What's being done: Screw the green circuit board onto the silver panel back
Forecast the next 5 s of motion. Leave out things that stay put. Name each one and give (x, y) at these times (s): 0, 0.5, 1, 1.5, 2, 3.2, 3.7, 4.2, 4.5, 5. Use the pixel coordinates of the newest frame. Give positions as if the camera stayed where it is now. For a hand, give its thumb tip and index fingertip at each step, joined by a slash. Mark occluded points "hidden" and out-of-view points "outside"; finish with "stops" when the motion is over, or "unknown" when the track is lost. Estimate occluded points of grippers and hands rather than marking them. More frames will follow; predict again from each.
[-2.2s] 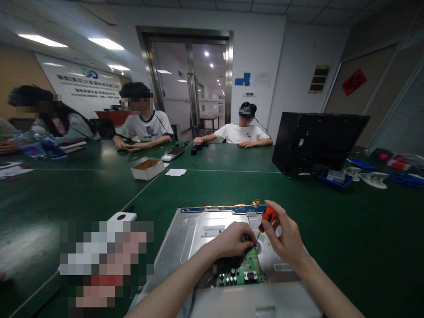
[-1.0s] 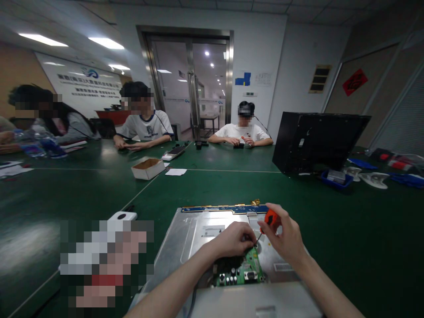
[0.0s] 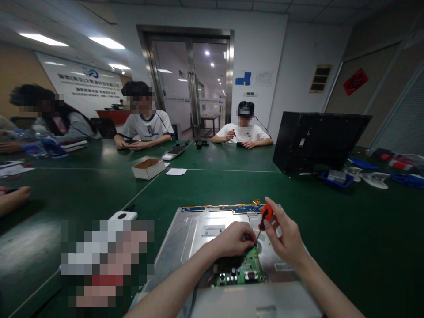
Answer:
right hand: (266, 219)/(263, 199) (262, 220)/(262, 203) (263, 219)/(265, 203) (266, 217)/(264, 199) (263, 220)/(264, 203) (263, 221)/(269, 210) (269, 217)/(262, 206) (266, 217)/(270, 208) (268, 215)/(267, 202) (266, 216)/(266, 205)

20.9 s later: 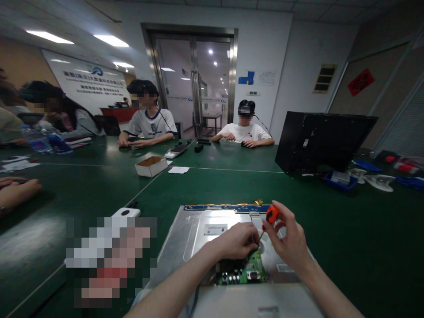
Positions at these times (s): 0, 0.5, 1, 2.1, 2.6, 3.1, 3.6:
orange and black screwdriver: (269, 220) (271, 219) (274, 218) (272, 217) (272, 218) (274, 219) (293, 241)
left hand: (253, 249)/(257, 246) (248, 240)/(256, 239) (230, 213)/(228, 216) (224, 225)/(223, 226) (227, 220)/(230, 221) (242, 228)/(243, 232) (257, 284)/(268, 284)
right hand: (266, 221)/(270, 203) (268, 221)/(275, 202) (271, 218)/(275, 201) (268, 217)/(273, 201) (269, 218)/(273, 201) (269, 220)/(276, 201) (288, 234)/(294, 211)

